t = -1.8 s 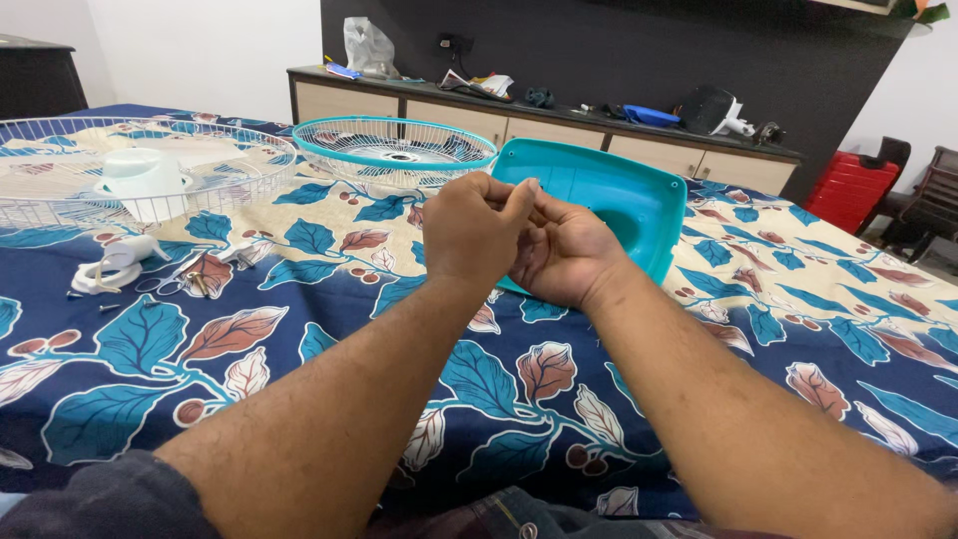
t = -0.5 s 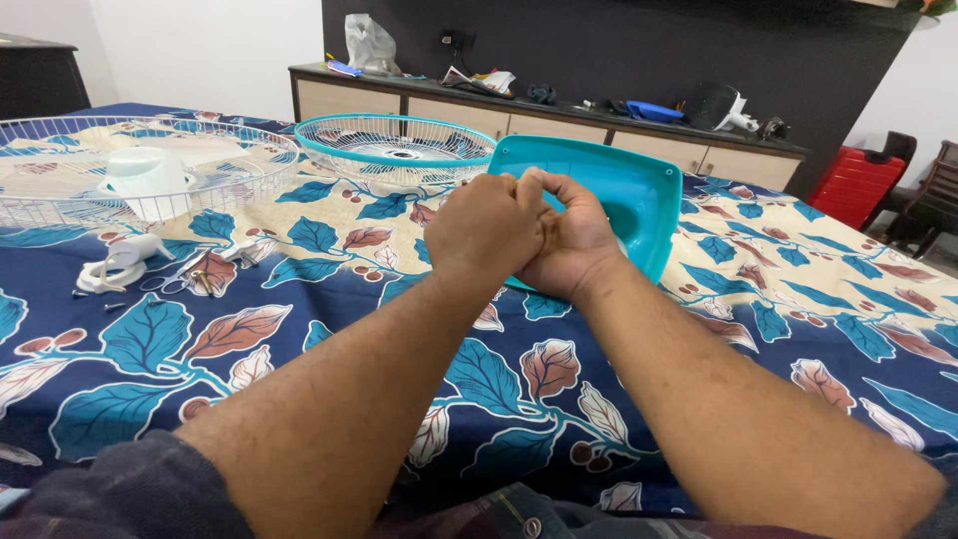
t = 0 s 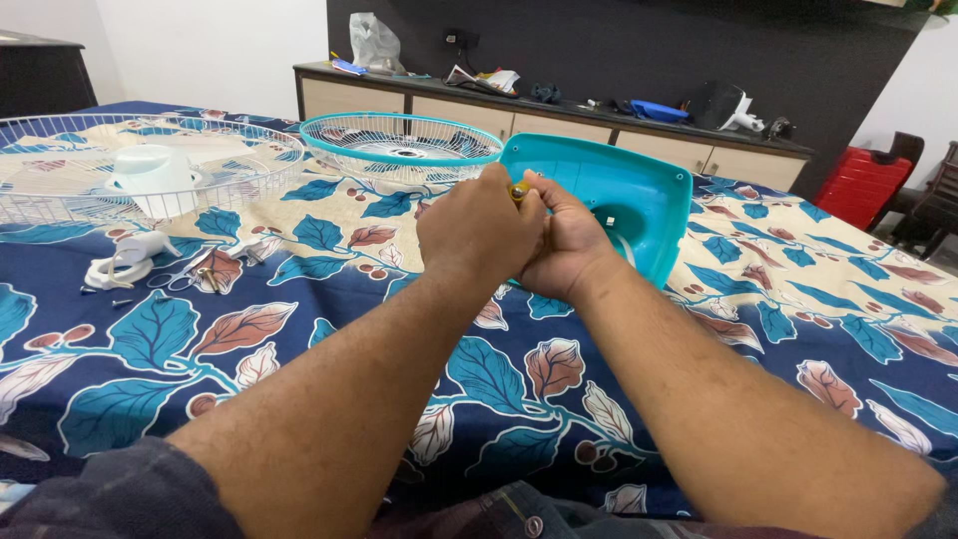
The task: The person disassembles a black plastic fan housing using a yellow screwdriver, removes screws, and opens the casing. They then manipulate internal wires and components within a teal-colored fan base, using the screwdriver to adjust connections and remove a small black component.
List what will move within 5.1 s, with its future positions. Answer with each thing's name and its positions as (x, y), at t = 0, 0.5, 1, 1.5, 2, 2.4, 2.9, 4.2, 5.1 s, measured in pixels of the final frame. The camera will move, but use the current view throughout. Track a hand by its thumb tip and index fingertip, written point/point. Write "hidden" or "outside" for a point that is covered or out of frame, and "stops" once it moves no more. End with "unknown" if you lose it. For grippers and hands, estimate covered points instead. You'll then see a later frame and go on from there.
yellow screwdriver: (519, 190) (511, 195) (512, 202) (512, 209) (597, 226) (700, 260) (688, 267) stops
left hand: (535, 191)/(502, 199) (531, 179)/(497, 211) (519, 180)/(514, 224) (527, 199)/(510, 232) (522, 211)/(502, 218) (544, 187)/(533, 160) (546, 170)/(531, 177) (540, 172)/(521, 171) (534, 161)/(518, 172)
right hand: (535, 174)/(508, 195) (532, 175)/(519, 192) (532, 174)/(513, 190) (540, 176)/(516, 205) (590, 219)/(585, 220) (655, 257)/(678, 257) (658, 263)/(658, 270) stops

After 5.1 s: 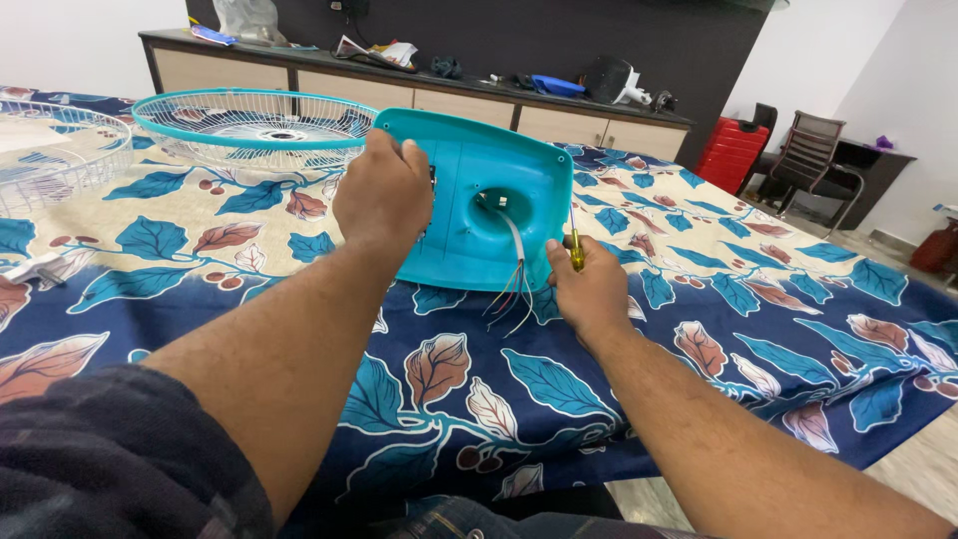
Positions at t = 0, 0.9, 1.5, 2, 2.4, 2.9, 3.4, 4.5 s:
yellow screwdriver: (575, 247) (574, 248) (574, 249) (574, 248) (573, 248) (574, 248) (574, 248) (500, 291)
black switch block with white buttons: (430, 198) (429, 204) (427, 209) (432, 191) (426, 180) (424, 180) (422, 177) (437, 297)
left hand: (410, 146)/(396, 158) (420, 155)/(409, 178) (424, 171)/(401, 169) (393, 147)/(419, 166) (425, 183)/(425, 210) (424, 182)/(425, 211) (420, 185)/(418, 220) (393, 287)/(392, 291)
right hand: (550, 244)/(554, 249) (549, 245)/(556, 248) (549, 244)/(555, 248) (549, 244)/(555, 248) (548, 245)/(554, 249) (549, 244)/(554, 250) (543, 242)/(566, 241) (477, 280)/(475, 281)

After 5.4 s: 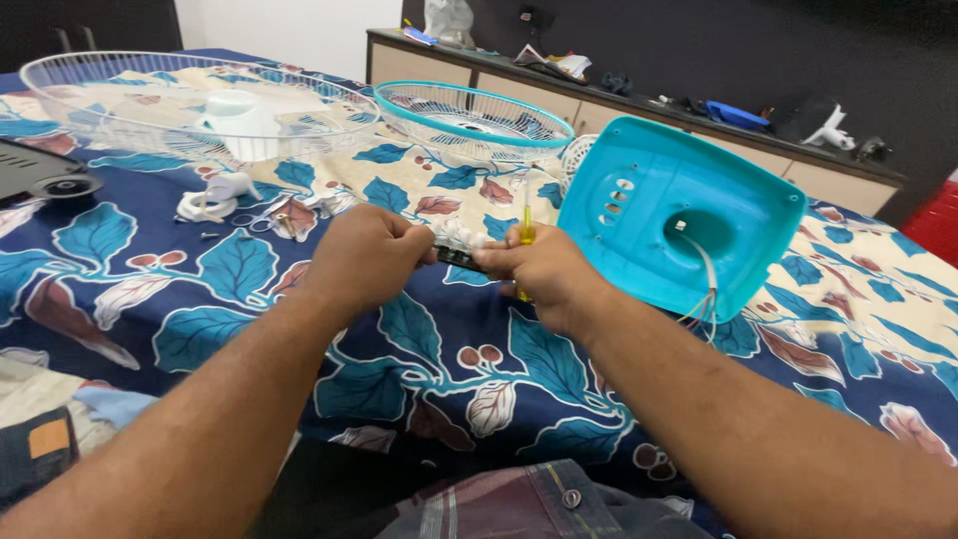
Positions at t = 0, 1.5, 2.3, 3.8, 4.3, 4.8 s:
yellow screwdriver: (525, 240) (459, 206) (496, 241) (504, 219) (495, 221) (505, 220)
black switch block with white buttons: (461, 250) (383, 207) (436, 225) (427, 226) (424, 228) (440, 231)
left hand: (425, 238)/(423, 259) (387, 231)/(370, 183) (424, 241)/(410, 215) (431, 250)/(399, 211) (423, 242)/(394, 216) (425, 245)/(402, 219)
right hand: (478, 255)/(508, 247) (416, 221)/(440, 214) (450, 236)/(444, 236) (445, 240)/(480, 226) (433, 247)/(472, 224) (447, 254)/(474, 223)

